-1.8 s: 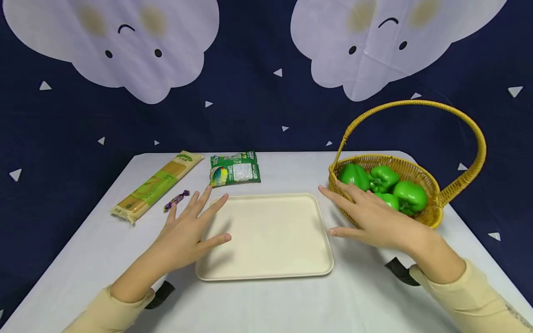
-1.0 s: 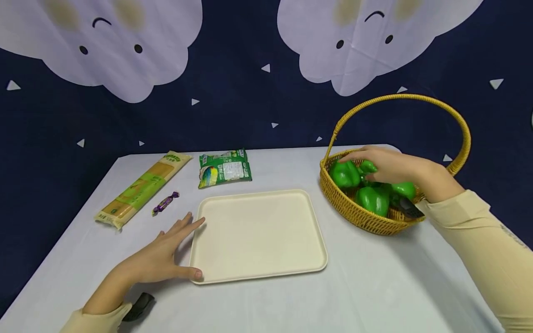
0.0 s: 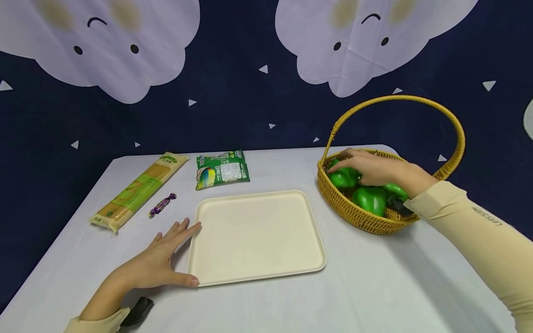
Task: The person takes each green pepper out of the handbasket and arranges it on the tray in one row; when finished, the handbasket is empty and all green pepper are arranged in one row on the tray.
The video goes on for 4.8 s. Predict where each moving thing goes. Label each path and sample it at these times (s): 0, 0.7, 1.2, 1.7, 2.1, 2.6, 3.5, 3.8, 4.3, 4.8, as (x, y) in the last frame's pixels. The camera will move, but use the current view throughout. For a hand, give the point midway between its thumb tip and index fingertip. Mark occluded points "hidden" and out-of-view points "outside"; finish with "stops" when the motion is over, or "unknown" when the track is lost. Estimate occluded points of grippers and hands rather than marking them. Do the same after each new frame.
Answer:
green bell pepper: (342, 176) (343, 178) (343, 178) (343, 178) (342, 178) (340, 173) (348, 165) (350, 162) (343, 160) (332, 160)
right hand: (347, 175) (345, 176) (344, 178) (343, 182) (339, 181) (342, 174) (350, 165) (352, 159) (346, 157) (336, 157)

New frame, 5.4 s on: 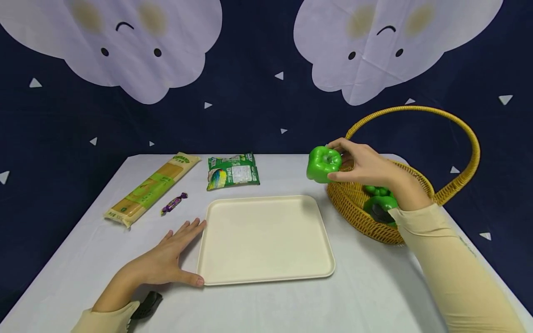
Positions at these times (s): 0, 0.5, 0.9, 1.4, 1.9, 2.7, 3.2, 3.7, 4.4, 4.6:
green bell pepper: (324, 165) (295, 172) (272, 181) (244, 198) (230, 204) (221, 207) stops
right hand: (328, 164) (299, 170) (275, 179) (246, 195) (231, 201) (220, 201) (220, 202) (221, 205) (232, 195) (253, 182)

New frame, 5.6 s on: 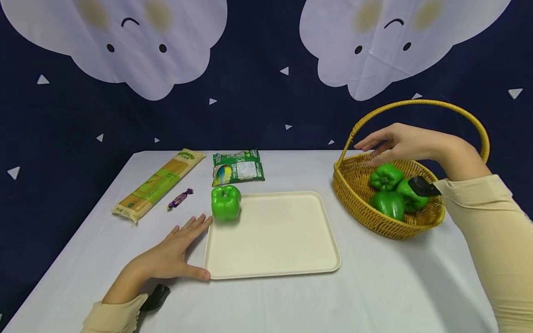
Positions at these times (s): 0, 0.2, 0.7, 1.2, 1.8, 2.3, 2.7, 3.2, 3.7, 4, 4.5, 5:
green bell pepper: (386, 178) (386, 178) (386, 178) (386, 178) (386, 178) (386, 177) (385, 177) (383, 177) (382, 176) (380, 175) (379, 173) (380, 167)
right hand: (363, 158) (373, 155) (390, 158) (390, 165) (392, 170) (393, 172) (391, 174) (388, 175) (386, 174) (385, 174) (387, 171) (386, 166)

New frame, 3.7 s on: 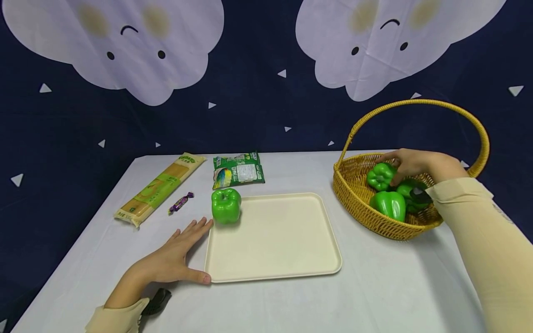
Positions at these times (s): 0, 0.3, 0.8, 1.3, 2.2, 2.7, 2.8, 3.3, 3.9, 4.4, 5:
green bell pepper: (381, 177) (379, 176) (379, 174) (379, 167) (368, 162) (355, 161) (353, 161) (337, 166) (316, 171) (299, 178) (281, 188)
right hand: (386, 174) (385, 174) (387, 171) (386, 167) (374, 163) (363, 162) (360, 162) (344, 167) (323, 171) (307, 179) (289, 188)

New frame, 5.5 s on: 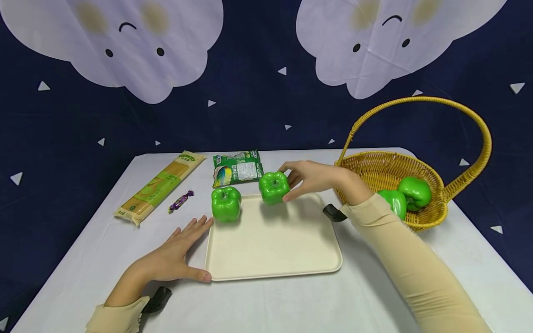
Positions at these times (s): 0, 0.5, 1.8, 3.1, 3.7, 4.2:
green bell pepper: (274, 188) (268, 195) (259, 200) stops
right hand: (281, 189) (275, 195) (267, 201) (271, 197) (299, 193) (336, 182)

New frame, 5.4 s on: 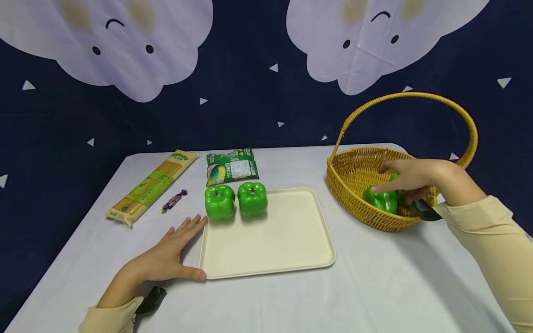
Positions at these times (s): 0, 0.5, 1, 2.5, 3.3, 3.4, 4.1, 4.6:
green bell pepper: (381, 199) (380, 198) (378, 197) (379, 198) (372, 193) (372, 190) (363, 178) (355, 172)
right hand: (377, 181) (373, 183) (368, 185) (371, 194) (372, 185) (372, 181) (367, 170) (359, 166)

